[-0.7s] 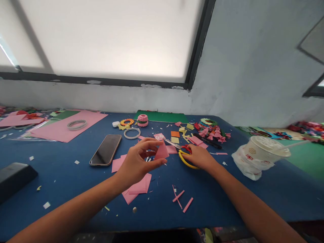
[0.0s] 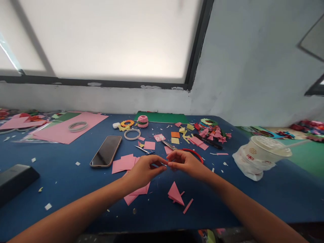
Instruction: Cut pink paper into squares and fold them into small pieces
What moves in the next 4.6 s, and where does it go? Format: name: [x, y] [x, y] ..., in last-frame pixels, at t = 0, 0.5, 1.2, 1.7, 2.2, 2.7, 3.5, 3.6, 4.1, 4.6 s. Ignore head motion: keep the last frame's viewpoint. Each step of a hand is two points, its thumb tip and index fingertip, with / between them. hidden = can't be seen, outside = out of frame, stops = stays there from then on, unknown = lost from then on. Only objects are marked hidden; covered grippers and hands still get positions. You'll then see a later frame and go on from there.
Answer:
folded pink paper square: [175, 193] [175, 190] [166, 176] [167, 175] [166, 175] [168, 172] [164, 172] stops
left hand: [166, 168]/[169, 167] [173, 195]/[177, 198] [166, 171]/[167, 171] [163, 174]/[162, 174] [159, 175]/[163, 175] [167, 168]/[166, 166] [157, 168]/[163, 172] [157, 169]/[162, 174] [156, 172]/[165, 176] [158, 174]/[164, 177]
right hand: [168, 165]/[167, 160] [169, 172]/[170, 175] [168, 174]/[168, 170] [165, 172]/[165, 168] [169, 174]/[166, 175] [168, 167]/[163, 159] [169, 172]/[162, 174] [169, 173]/[163, 176] [171, 174]/[163, 177] [170, 175]/[164, 177]

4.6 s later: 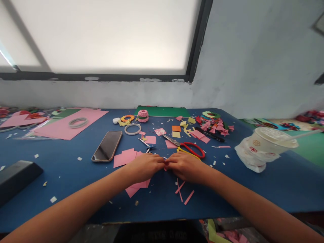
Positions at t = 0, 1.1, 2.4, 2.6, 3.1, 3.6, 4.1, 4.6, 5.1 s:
folded pink paper square: [166, 166] [165, 165] [166, 158] [166, 159] [167, 152] [168, 156] [170, 157] [162, 145] [165, 152]
left hand: [158, 167]/[165, 170] [163, 162]/[162, 163] [165, 158]/[166, 158] [164, 157]/[164, 159] [150, 142]/[152, 143] [167, 159]/[169, 159] [168, 161]/[170, 156] [155, 152]/[163, 147] [165, 153]/[167, 155]
right hand: [171, 168]/[165, 170] [168, 163]/[168, 163] [169, 157]/[169, 160] [168, 157]/[168, 161] [173, 153]/[172, 157] [172, 154]/[169, 157] [174, 157]/[172, 160] [179, 141]/[177, 149] [171, 151]/[169, 153]

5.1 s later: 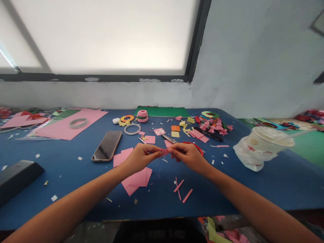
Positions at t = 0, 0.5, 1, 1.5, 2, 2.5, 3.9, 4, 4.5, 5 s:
folded pink paper square: [164, 152] [163, 156] [168, 168] [168, 171] [168, 171] [167, 172] [167, 168] [167, 168] [168, 170] [168, 171]
left hand: [163, 152]/[166, 154] [165, 158]/[163, 159] [162, 163]/[163, 165] [164, 167]/[161, 168] [160, 171]/[165, 172] [160, 170]/[164, 172] [163, 164]/[162, 162] [164, 164]/[162, 162] [161, 170]/[166, 169] [158, 175]/[165, 178]
right hand: [169, 150]/[167, 153] [167, 155]/[165, 145] [170, 163]/[165, 164] [168, 167]/[166, 168] [171, 170]/[164, 171] [171, 169]/[164, 170] [167, 163]/[171, 164] [167, 163]/[172, 164] [173, 168]/[170, 171] [176, 173]/[173, 177]

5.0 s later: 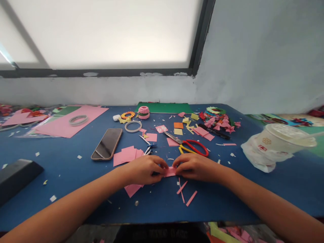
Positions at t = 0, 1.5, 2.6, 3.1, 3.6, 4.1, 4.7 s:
left hand: [160, 176]/[168, 178] [164, 173]/[171, 177] [166, 174]/[169, 178] [168, 179]/[169, 180] [158, 181]/[159, 180] [168, 173]/[165, 170] [167, 169]/[167, 168]
right hand: [179, 174]/[176, 178] [179, 177]/[176, 180] [183, 177]/[179, 180] [174, 177]/[176, 179] [177, 173]/[179, 175] [170, 174]/[173, 171] [172, 169]/[174, 171]

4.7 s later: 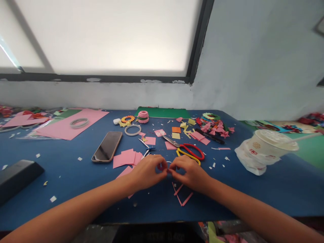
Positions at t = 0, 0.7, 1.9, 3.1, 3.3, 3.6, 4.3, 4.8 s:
folded pink paper square: [168, 170] [168, 165] [170, 154] [160, 167] stops
left hand: [165, 171]/[165, 170] [159, 156]/[160, 156] [165, 155]/[167, 153] [156, 161]/[154, 162] [157, 161]/[155, 163] [159, 158]/[155, 158] [120, 143]/[110, 125] [120, 145]/[109, 127]
right hand: [170, 171]/[171, 173] [174, 166]/[175, 170] [172, 154]/[170, 158] [165, 163]/[166, 165] [164, 162]/[166, 163] [164, 163]/[165, 165] stops

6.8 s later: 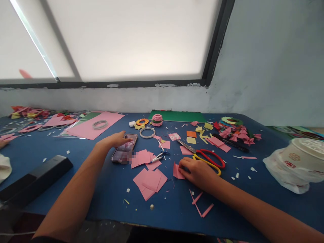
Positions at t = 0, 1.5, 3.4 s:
smartphone: [125, 149] [124, 148] [178, 172]
left hand: [132, 139]/[125, 131] [132, 150]/[122, 147] [176, 187]/[158, 156]

